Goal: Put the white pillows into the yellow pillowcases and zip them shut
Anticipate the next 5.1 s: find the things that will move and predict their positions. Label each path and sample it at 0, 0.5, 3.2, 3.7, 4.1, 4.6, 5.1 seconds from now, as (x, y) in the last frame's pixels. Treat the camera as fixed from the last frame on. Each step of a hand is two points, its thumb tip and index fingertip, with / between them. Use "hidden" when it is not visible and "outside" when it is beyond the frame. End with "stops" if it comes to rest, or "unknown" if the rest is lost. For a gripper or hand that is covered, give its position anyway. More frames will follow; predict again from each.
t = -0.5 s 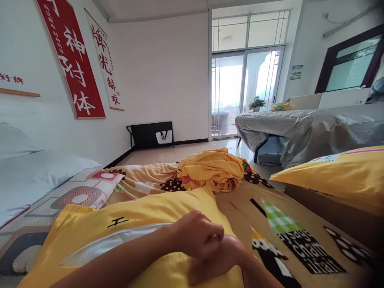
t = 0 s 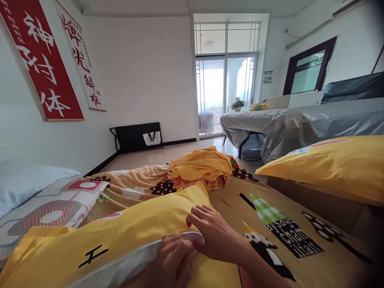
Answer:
yellow cartoon pillowcase: (132, 240) (135, 239) (128, 250) stops
white pillow: (129, 264) (130, 266) (123, 277) (174, 249) stops
left hand: (190, 251)/(196, 260) (197, 251)/(199, 255) (204, 226)/(207, 213) (189, 212)/(197, 196) (188, 216)/(191, 212) (190, 211)/(190, 196) (190, 210)/(193, 201)
right hand: (193, 238)/(187, 231) (200, 229)/(194, 220) (207, 212)/(200, 212) (198, 215)/(186, 205) (205, 214)/(197, 207) (203, 214)/(191, 206) (200, 214)/(192, 204)

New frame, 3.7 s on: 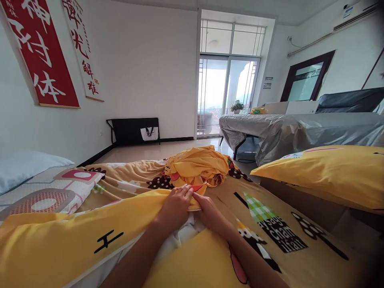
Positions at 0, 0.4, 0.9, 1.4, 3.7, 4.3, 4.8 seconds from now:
yellow cartoon pillowcase: (126, 238) (125, 240) (125, 241) (126, 241) (134, 233) stops
white pillow: (171, 240) (173, 239) (173, 239) (171, 240) (122, 263) stops
left hand: (187, 206)/(196, 191) (186, 210)/(188, 206) (189, 205)/(188, 191) (189, 204)/(191, 196) (180, 205)/(191, 195) (205, 220)/(208, 222) (199, 218)/(206, 206)
right hand: (196, 209)/(184, 199) (202, 209)/(195, 202) (200, 208)/(190, 200) (197, 209)/(191, 198) (207, 203)/(195, 191) (202, 203)/(197, 201) (205, 203)/(198, 199)

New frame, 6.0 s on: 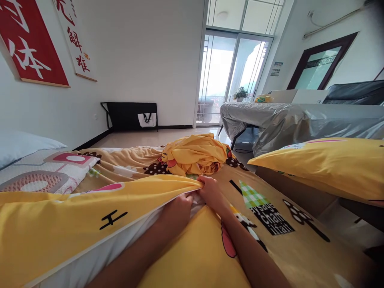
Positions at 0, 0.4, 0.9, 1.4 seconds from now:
left hand: (187, 205)/(194, 204) (196, 198)/(199, 195) (197, 209)/(201, 211) (196, 205)/(203, 194)
right hand: (199, 189)/(195, 187) (196, 189)/(199, 193) (199, 192)/(200, 194) (201, 191)/(195, 190)

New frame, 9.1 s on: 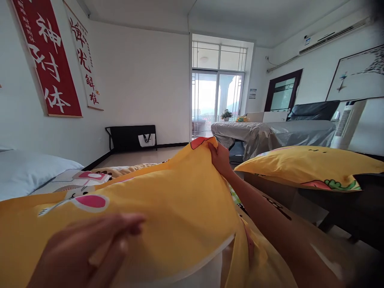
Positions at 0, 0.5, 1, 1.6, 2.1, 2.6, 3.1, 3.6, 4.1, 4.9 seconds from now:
yellow cartoon pillowcase: (150, 216) (156, 219) (146, 208) (155, 219) (154, 213) (156, 209) (164, 219) (175, 223) (177, 217) (157, 220)
white pillow: (201, 276) (207, 276) (185, 272) (204, 278) (196, 276) (192, 269) (196, 273) (205, 270) (219, 267) (214, 269)
left hand: (129, 198)/(138, 194) (180, 175)/(172, 181) (173, 149)/(155, 152) (177, 174)/(175, 172) (191, 167)/(181, 168) (199, 150)/(191, 144) (213, 127)/(204, 134) (214, 129)/(216, 130) (228, 129)/(226, 129) (190, 163)/(191, 169)
right hand: (208, 144)/(210, 151) (209, 133)/(213, 140) (216, 113)/(220, 125) (215, 122)/(214, 129) (215, 122)/(217, 128) (212, 118)/(218, 127) (224, 165)/(218, 162) (213, 175)/(209, 168) (224, 150)/(219, 151) (218, 147)/(216, 148)

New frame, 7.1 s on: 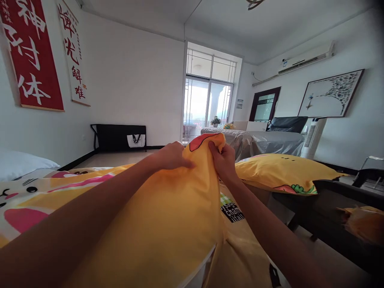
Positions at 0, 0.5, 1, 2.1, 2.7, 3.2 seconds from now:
yellow cartoon pillowcase: (141, 224) (149, 220) (145, 210) (140, 219) (116, 205) (116, 204)
white pillow: (199, 276) hidden hidden hidden hidden (139, 245)
left hand: (193, 167)/(183, 165) (199, 155)/(199, 152) (201, 152)/(194, 155) unknown
right hand: (209, 143)/(211, 152) (217, 142)/(220, 150) (207, 139)/(209, 147) (223, 141)/(221, 151) (227, 123)/(231, 136) (191, 143)/(194, 149)

